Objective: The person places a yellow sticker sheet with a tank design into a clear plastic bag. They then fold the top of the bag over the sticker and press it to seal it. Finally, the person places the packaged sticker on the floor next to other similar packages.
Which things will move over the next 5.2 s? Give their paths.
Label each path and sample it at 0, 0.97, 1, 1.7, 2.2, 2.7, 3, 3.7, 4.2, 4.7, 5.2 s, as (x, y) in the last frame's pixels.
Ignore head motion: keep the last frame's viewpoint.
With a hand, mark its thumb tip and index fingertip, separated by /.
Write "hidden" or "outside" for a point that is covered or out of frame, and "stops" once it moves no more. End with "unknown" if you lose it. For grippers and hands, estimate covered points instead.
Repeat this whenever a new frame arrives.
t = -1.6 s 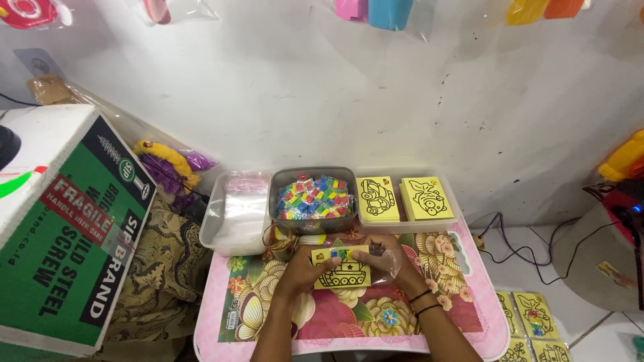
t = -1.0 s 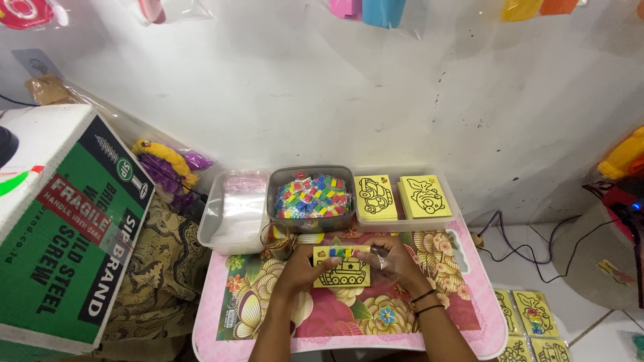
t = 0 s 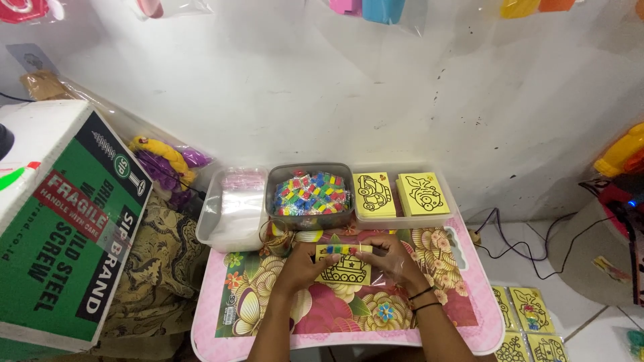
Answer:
yellow tank sticker sheet in clear plastic bag: (343, 265) (345, 266) (345, 266) (346, 266) (346, 268) (349, 265) (350, 265) (353, 262) (353, 252) (351, 251) (349, 250)
left hand: (337, 251)/(327, 272) (339, 256)/(333, 271) (340, 255)/(332, 271) (341, 257)/(332, 273) (340, 258)/(328, 274) (339, 253)/(324, 273) (340, 255)/(319, 275) (344, 254)/(330, 272) (344, 251)/(341, 243) (344, 257)/(343, 235) (343, 255)/(341, 233)
right hand: (354, 255)/(356, 254) (355, 253)/(358, 255) (355, 253)/(359, 256) (354, 253)/(359, 257) (352, 260)/(355, 259) (355, 254)/(360, 254) (355, 252)/(361, 255) (359, 250)/(355, 246) (361, 244)/(357, 238) (359, 247)/(355, 241) (357, 248)/(353, 243)

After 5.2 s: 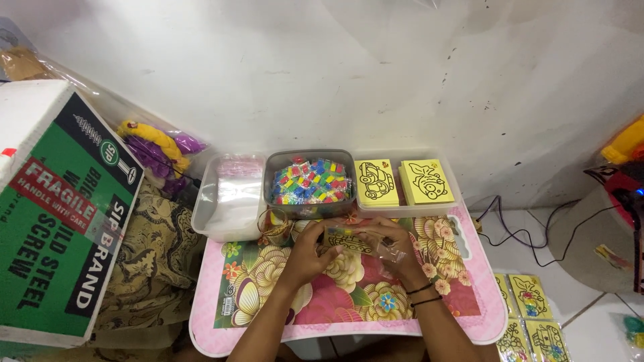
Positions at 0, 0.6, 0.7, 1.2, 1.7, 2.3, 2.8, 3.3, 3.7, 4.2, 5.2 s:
left hand: (344, 246)/(343, 223) (344, 247)/(344, 234) (343, 248)/(344, 244) (341, 244)/(332, 259) (339, 240)/(337, 256) (339, 241)/(334, 259) (336, 239)/(335, 259) (330, 229)/(327, 256) (331, 234)/(332, 241) (326, 233)/(322, 256) (318, 235)/(320, 230)
right hand: (359, 238)/(355, 233) (360, 238)/(354, 237) (361, 242)/(356, 243) (361, 242)/(360, 244) (362, 242)/(362, 243) (361, 241)/(359, 240) (360, 245)/(360, 244) (393, 217)/(381, 219) (397, 216)/(390, 225) (401, 223)/(398, 240) (281, 229)/(282, 227)

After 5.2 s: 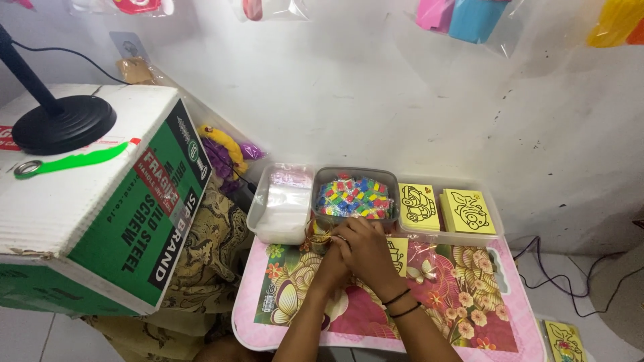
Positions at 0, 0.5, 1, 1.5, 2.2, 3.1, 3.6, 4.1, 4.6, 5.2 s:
yellow tank sticker sheet in clear plastic bag: (392, 256) (382, 255) (385, 258) (386, 259) (383, 259) (373, 283) (380, 268) (379, 267) (380, 267) (383, 262)
thin wooden stick: (324, 236) (387, 229) (465, 242) (446, 252) (443, 252) (420, 261) hidden hidden hidden (440, 247)
left hand: (363, 249)/(363, 245) (369, 248)/(370, 261) (373, 249)/(372, 266) (375, 247)/(371, 268) (370, 250)/(373, 262) (360, 262)/(363, 273) (368, 254)/(367, 269) (365, 252)/(367, 267) (363, 253)/(367, 268) (370, 247)/(370, 267)
right hand: (333, 238)/(333, 236) (401, 230)/(403, 229) (479, 248)/(480, 255) (466, 252)/(472, 262) (467, 247)/(459, 254) (428, 267)/(431, 266) (428, 273)/(429, 268) (440, 266)/(432, 258) (439, 255)/(434, 251) (441, 255)/(441, 258)

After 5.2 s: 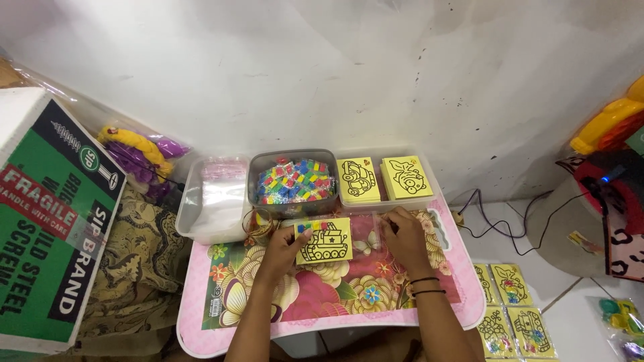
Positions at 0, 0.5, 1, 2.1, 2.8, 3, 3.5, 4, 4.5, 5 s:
left hand: (307, 228)/(311, 248) (309, 226)/(303, 253) (307, 225)/(308, 250) (304, 226)/(314, 241) (314, 232)/(320, 244) (320, 230)/(323, 247) (322, 248)/(325, 247) (327, 249)/(326, 243) (326, 251)/(328, 239) (325, 248)/(325, 238)
right hand: (380, 222)/(380, 225) (379, 221)/(391, 209) (384, 217)/(383, 214) (395, 216)/(392, 216) (363, 235)/(365, 228) (361, 231)/(360, 227) (358, 234)/(356, 228) (351, 244)/(353, 238) stops

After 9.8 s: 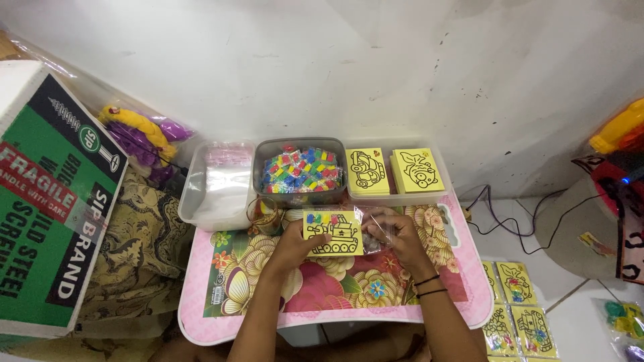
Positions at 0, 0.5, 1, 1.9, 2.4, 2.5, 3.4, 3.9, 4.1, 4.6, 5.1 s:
yellow tank sticker sheet in clear plastic bag: (333, 232) (333, 232) (335, 231) (335, 233) (333, 232) (333, 232) (334, 231) (338, 226) (349, 228) (357, 243) (349, 251)
left hand: (329, 240)/(327, 231) (329, 240)/(328, 230) (326, 236)/(330, 227) (327, 238)/(329, 230) (325, 237)/(327, 229) (325, 236)/(328, 228) (327, 236)/(328, 228) (330, 229)/(332, 224) (327, 225)/(335, 235) (329, 229)/(327, 218) (329, 230)/(319, 206)
right hand: (366, 228)/(363, 228) (360, 236)/(361, 229) (362, 234)/(363, 228) (363, 236)/(365, 232) (361, 235)/(359, 232) (359, 237)/(358, 233) (364, 241)/(358, 244) (368, 228)/(381, 211) (374, 217)/(390, 195) (371, 219)/(387, 188) (366, 228)/(377, 189)

